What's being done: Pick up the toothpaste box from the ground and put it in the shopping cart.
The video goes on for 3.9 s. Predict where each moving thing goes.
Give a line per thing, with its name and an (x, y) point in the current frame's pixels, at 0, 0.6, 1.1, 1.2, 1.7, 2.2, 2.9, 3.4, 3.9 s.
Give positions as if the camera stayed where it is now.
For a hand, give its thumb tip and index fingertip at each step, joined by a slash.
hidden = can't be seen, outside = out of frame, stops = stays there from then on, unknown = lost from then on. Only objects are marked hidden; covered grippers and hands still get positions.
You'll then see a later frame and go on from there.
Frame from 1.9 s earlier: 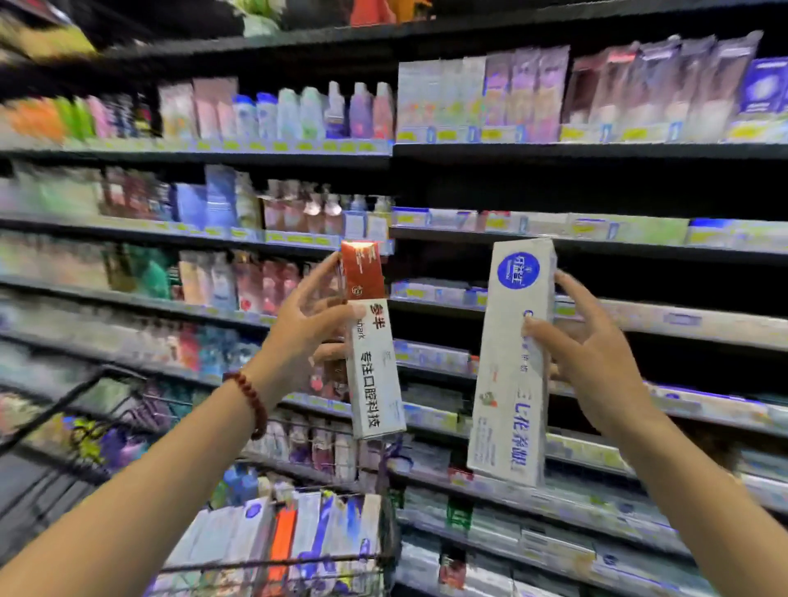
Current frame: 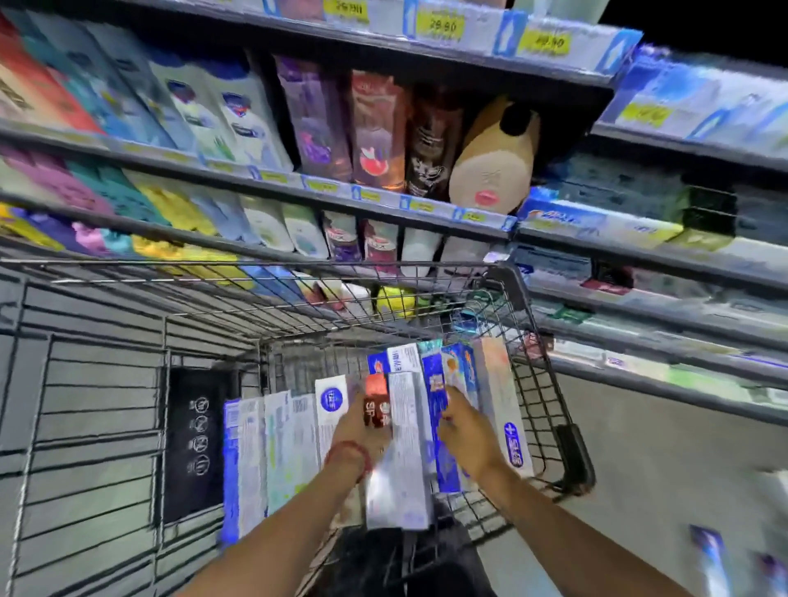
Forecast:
blue and yellow Crest toothpaste box: hidden hidden (720, 579) (720, 579) (720, 579) (720, 579) (720, 579) (726, 590) outside
left hand: (387, 432)/(372, 403) outside unknown
right hand: (446, 422)/(443, 383) outside unknown

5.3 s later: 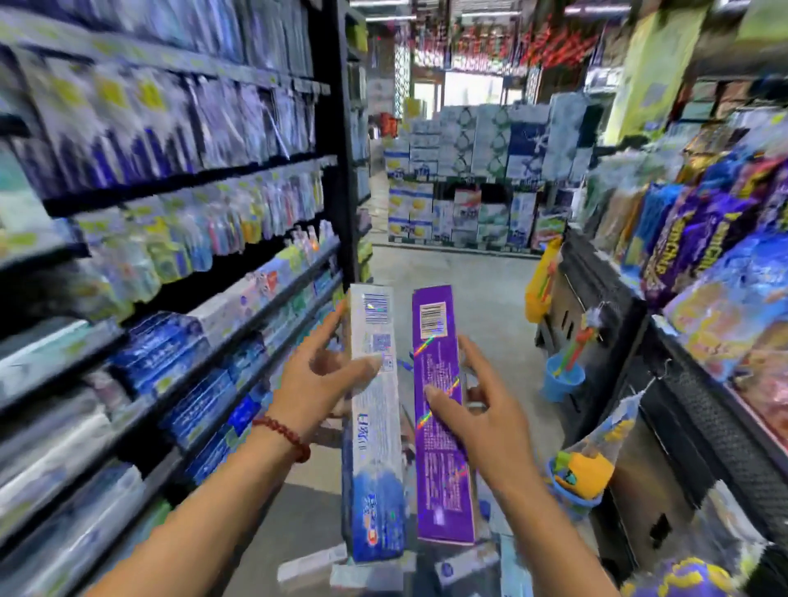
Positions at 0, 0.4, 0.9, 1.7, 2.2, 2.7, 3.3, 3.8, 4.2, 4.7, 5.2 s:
blue and yellow Crest toothpaste box: (374, 421) (198, 387) hidden hidden hidden hidden hidden hidden hidden hidden hidden
purple and white toothpaste box: (442, 415) (356, 344) hidden hidden hidden hidden hidden hidden hidden hidden hidden
left hand: (371, 362)/(350, 304) (154, 276)/(61, 157) unknown
right hand: (428, 394)/(458, 334) (322, 321)/(361, 200) unknown

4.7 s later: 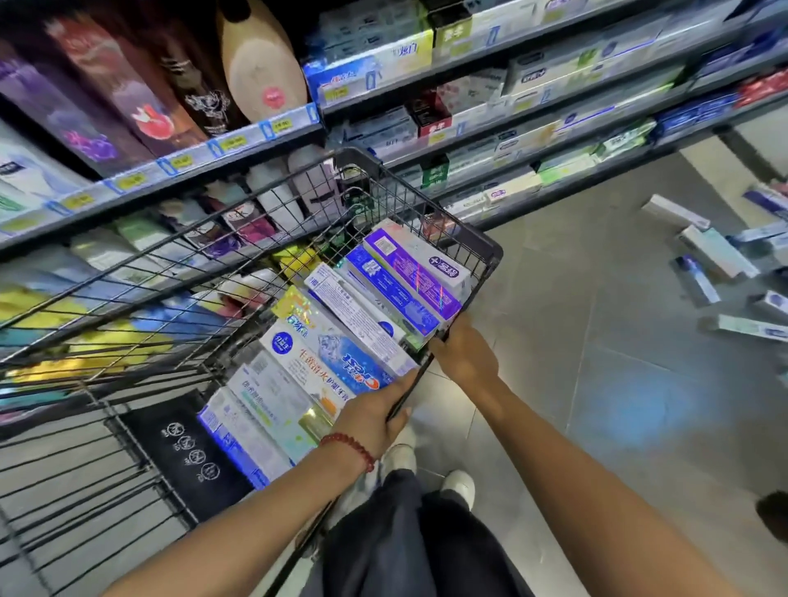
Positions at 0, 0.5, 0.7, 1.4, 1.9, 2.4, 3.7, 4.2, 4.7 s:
black wire shopping cart: (252, 375) (302, 358) (335, 343) (473, 277) (557, 216) (610, 174) outside stops
left hand: (407, 405)/(415, 363) (479, 401)/(484, 357) (515, 391)/(521, 347) (688, 319)/(682, 286) (771, 248)/outside outside outside outside outside
right hand: (431, 333)/(452, 318) (495, 326)/(510, 314) (539, 326)/(551, 310) (686, 264)/(696, 259) (779, 210)/(784, 206) outside outside outside outside

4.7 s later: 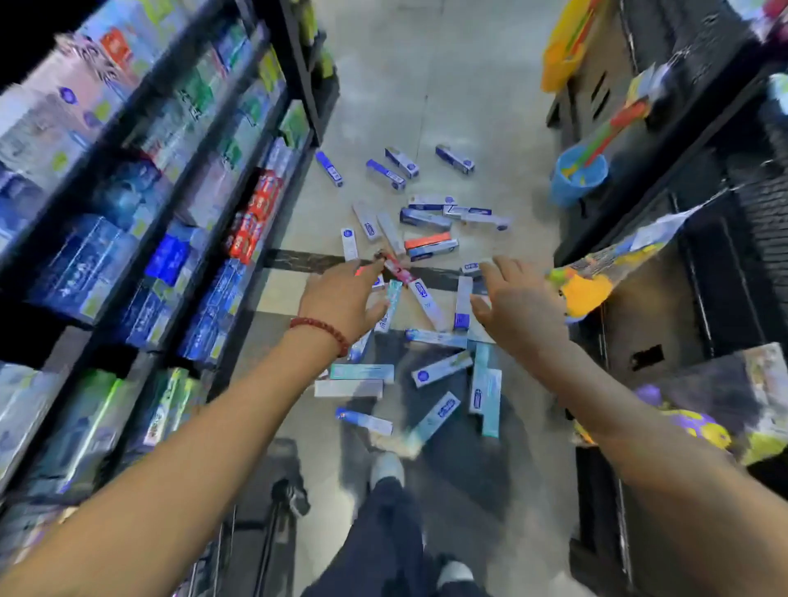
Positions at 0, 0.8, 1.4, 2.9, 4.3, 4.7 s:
slim blue Crest toothpaste box: (364, 421) (364, 421) (360, 419) (140, 299) outside outside
pink and white toothpaste box: (348, 389) (348, 389) (348, 389) (174, 226) outside outside
left hand: (385, 301)/(380, 260) (362, 404)/(343, 387) (376, 407)/(345, 415) (187, 310)/(79, 282) outside outside
right hand: (479, 301)/(493, 276) (393, 392)/(385, 376) (370, 400)/(354, 388) (214, 271)/(182, 214) outside outside

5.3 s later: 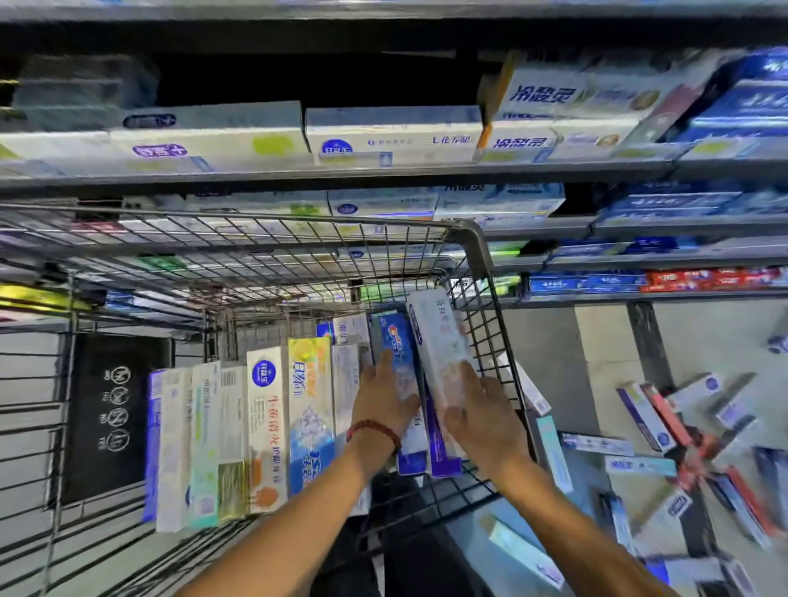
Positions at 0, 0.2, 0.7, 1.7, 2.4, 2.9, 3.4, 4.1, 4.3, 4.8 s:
green and white tea toothpaste box: (518, 547) (518, 547) (518, 547) (518, 547) (518, 547) (518, 547) (528, 552) outside outside hidden
left hand: (414, 395)/(387, 343) (407, 361)/(384, 311) (504, 285)/(537, 177) outside outside/(632, 593) (525, 577)/(560, 559) (534, 569)/(565, 555) outside outside unknown
right hand: (450, 401)/(461, 354) (457, 383)/(471, 330) (612, 383)/(672, 308) outside outside (572, 594)/outside outside outside outside unknown

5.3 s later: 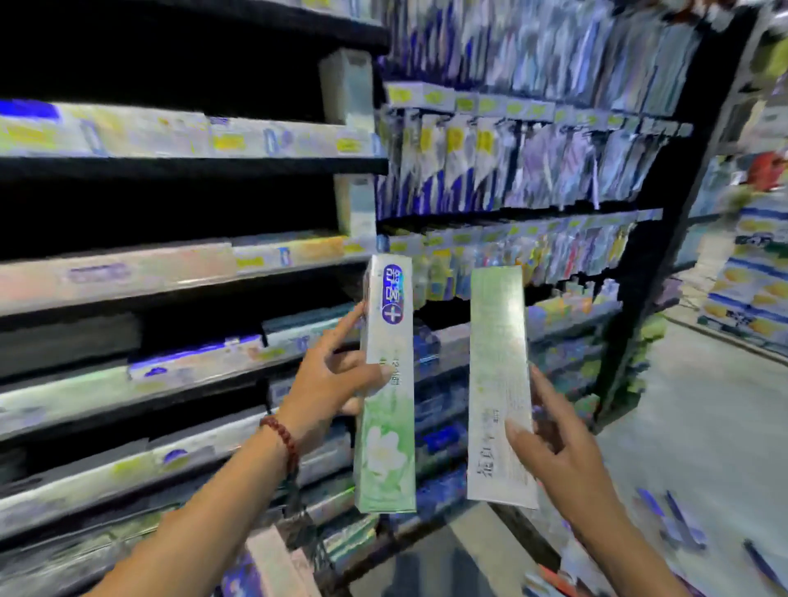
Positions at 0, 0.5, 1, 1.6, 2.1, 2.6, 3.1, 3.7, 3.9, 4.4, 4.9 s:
green and white tea toothpaste box: (388, 384) outside outside outside outside outside outside hidden hidden hidden hidden
green and white tea toothpaste box: (500, 385) (71, 354) outside outside outside outside outside hidden hidden hidden hidden
left hand: (395, 377)/(372, 306) outside outside outside outside outside (216, 474)/(221, 451) (643, 545)/(644, 503) outside/(781, 553) outside outside
right hand: (502, 421)/(525, 361) (82, 388)/(124, 324) outside outside outside outside/(121, 593) (307, 512)/(313, 482) outside outside outside outside

